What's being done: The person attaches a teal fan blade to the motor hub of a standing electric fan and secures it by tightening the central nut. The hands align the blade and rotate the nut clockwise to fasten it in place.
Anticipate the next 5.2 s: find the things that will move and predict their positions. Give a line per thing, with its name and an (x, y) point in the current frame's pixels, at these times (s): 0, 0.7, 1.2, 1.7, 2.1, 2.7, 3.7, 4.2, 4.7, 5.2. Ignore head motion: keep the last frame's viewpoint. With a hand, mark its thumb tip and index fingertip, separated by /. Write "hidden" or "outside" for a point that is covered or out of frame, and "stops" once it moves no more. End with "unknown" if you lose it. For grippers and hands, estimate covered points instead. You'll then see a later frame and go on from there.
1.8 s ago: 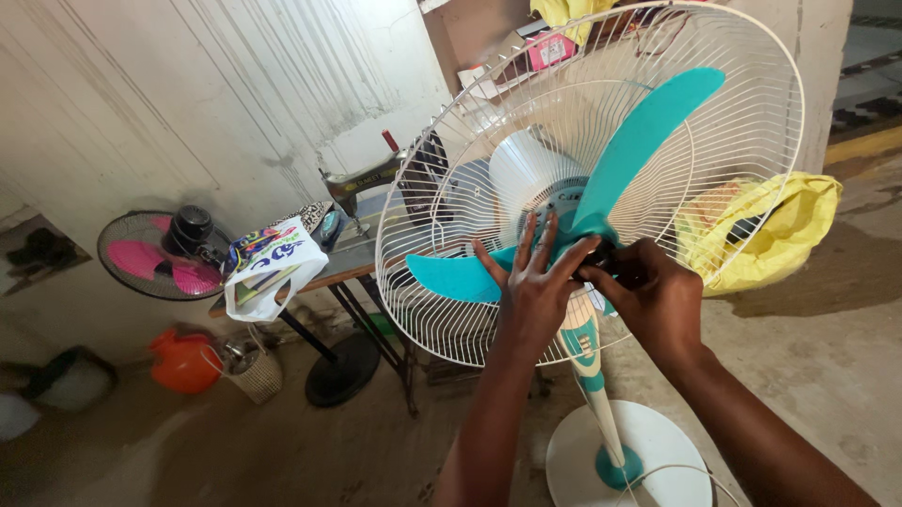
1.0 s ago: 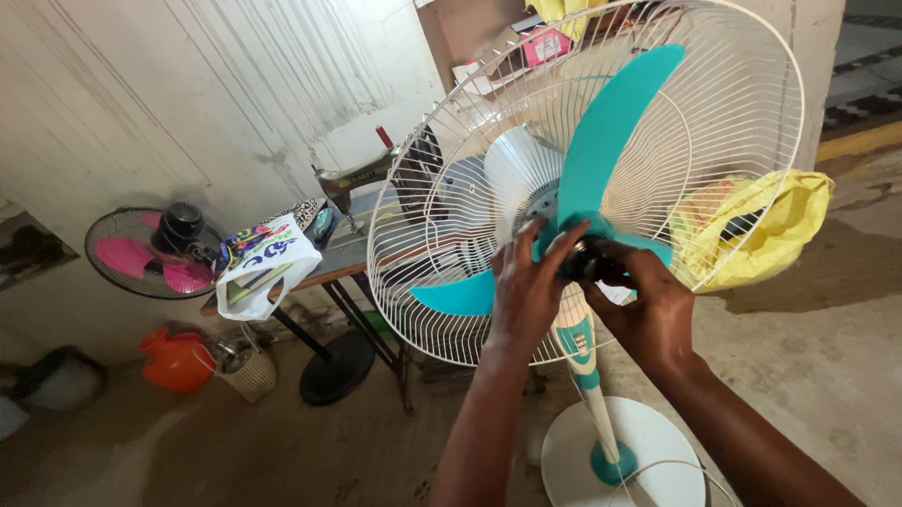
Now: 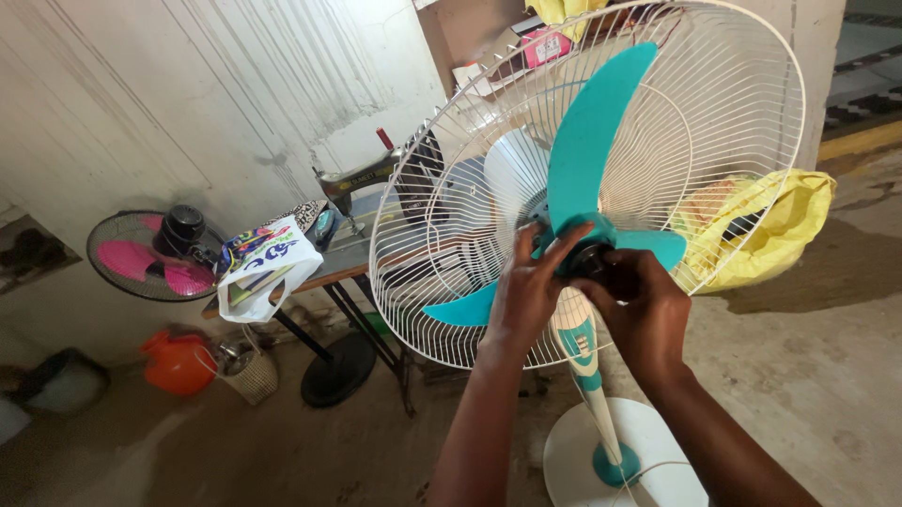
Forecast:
right hand: (581, 282)/(612, 258) (599, 289)/(579, 267) (586, 293)/(589, 271) (590, 297)/(570, 280) (587, 287)/(606, 257) (581, 289)/(623, 258) (579, 280)/(615, 256) (587, 296)/(591, 263) (590, 288)/(594, 267) (579, 279)/(621, 256)

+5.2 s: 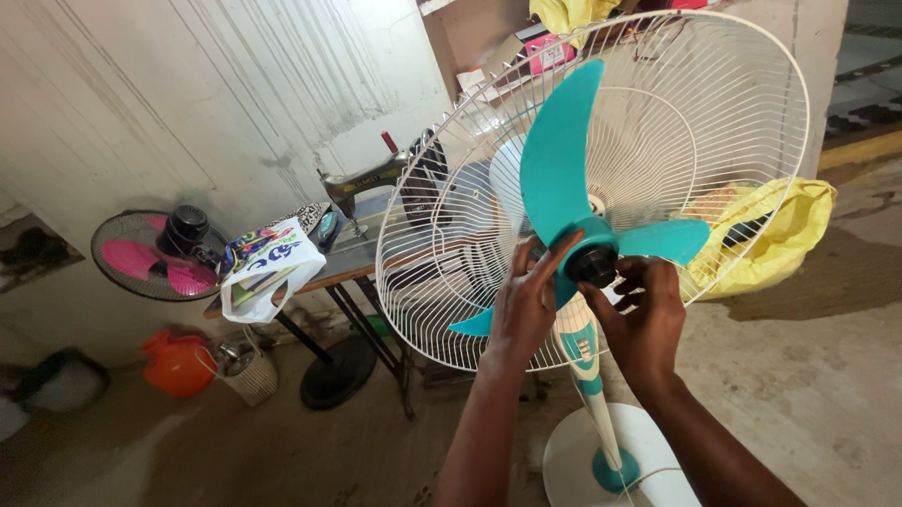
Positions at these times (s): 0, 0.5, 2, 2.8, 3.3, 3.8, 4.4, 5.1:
left hand: (548, 278)/(578, 231) (542, 279)/(573, 231) stops
right hand: (582, 287)/(624, 265) (589, 297)/(588, 272) (584, 299)/(595, 273) (609, 290)/(624, 265) (595, 288)/(590, 268) (586, 276)/(620, 268) (582, 294)/(613, 260) (585, 294)/(593, 261)

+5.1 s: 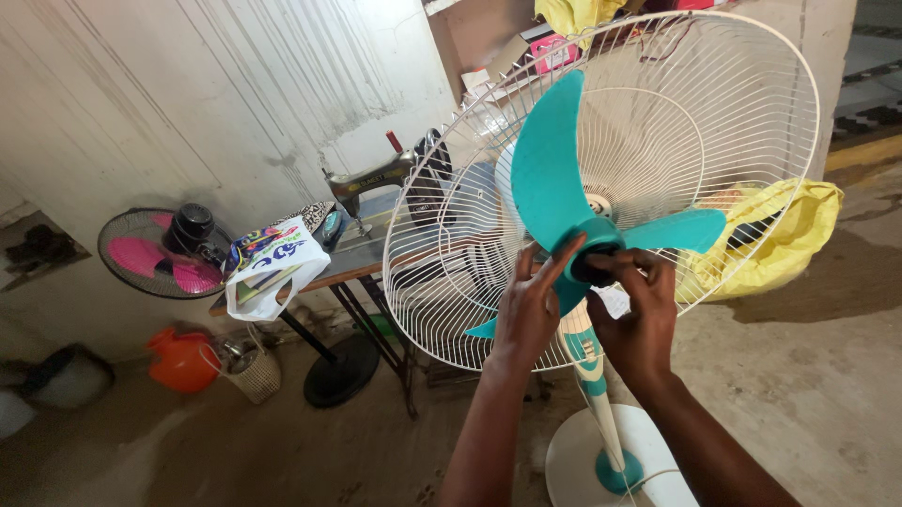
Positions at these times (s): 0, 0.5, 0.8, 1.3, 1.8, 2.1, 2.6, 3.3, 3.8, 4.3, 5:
left hand: (544, 288)/(579, 236) (555, 281)/(579, 235) (565, 288)/(579, 236) stops
right hand: (591, 297)/(599, 264) (592, 291)/(604, 263) (584, 299)/(608, 265) (591, 288)/(614, 262) (593, 284)/(625, 271) (592, 288)/(611, 265) (588, 283)/(623, 269) (585, 283)/(623, 259) (608, 297)/(587, 276) (587, 282)/(618, 269) (585, 285)/(618, 268)

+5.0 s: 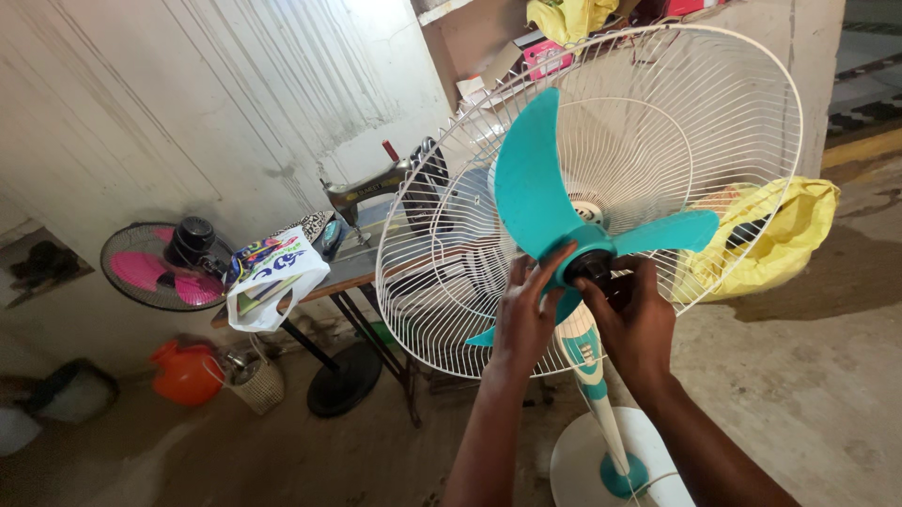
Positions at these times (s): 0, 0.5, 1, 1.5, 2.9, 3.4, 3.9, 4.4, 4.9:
right hand: (580, 287)/(614, 270) (607, 303)/(584, 283) (583, 287)/(608, 267) (584, 295)/(610, 264) (582, 289)/(604, 272) (578, 289)/(618, 270) (577, 286)/(607, 276) (582, 297)/(602, 271) (589, 275)/(610, 278)

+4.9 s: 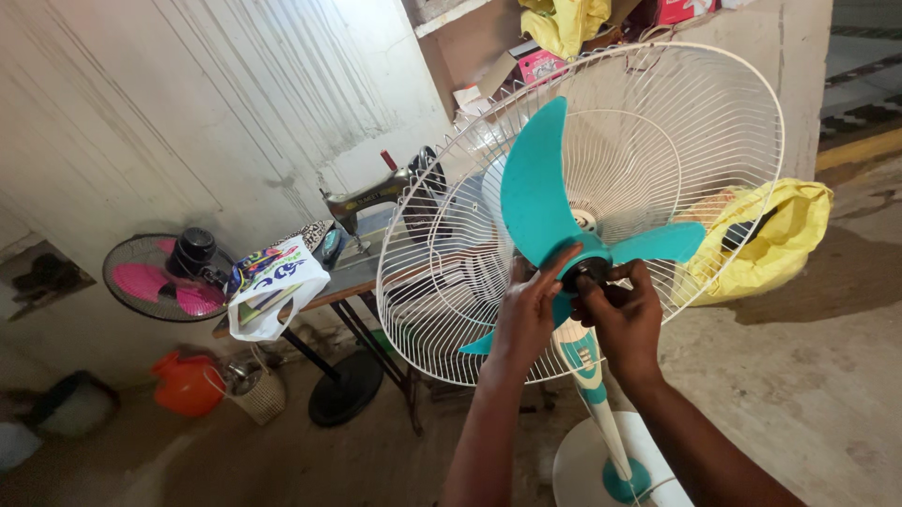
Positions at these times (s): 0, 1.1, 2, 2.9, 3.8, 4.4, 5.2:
right hand: (585, 278)/(606, 280) (586, 302)/(581, 281) (584, 299)/(575, 279) (585, 299)/(579, 279) (576, 297)/(590, 272) (575, 295)/(600, 276) (575, 296)/(604, 268)

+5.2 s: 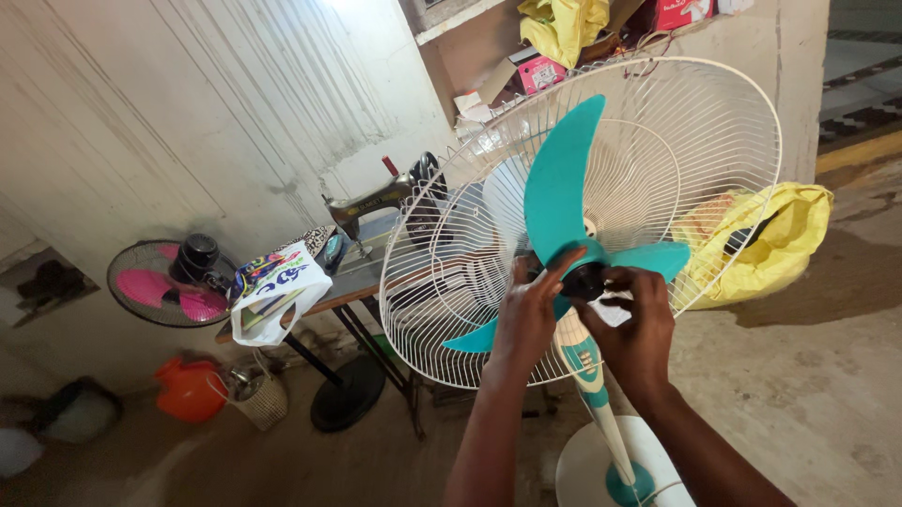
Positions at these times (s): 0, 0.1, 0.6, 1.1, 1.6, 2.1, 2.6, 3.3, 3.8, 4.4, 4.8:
right hand: (579, 302)/(607, 274) (578, 297)/(604, 279) (579, 300)/(594, 278) (584, 305)/(590, 280) (575, 299)/(593, 277) (587, 301)/(586, 275) (576, 300)/(599, 275) (579, 300)/(594, 277) stops

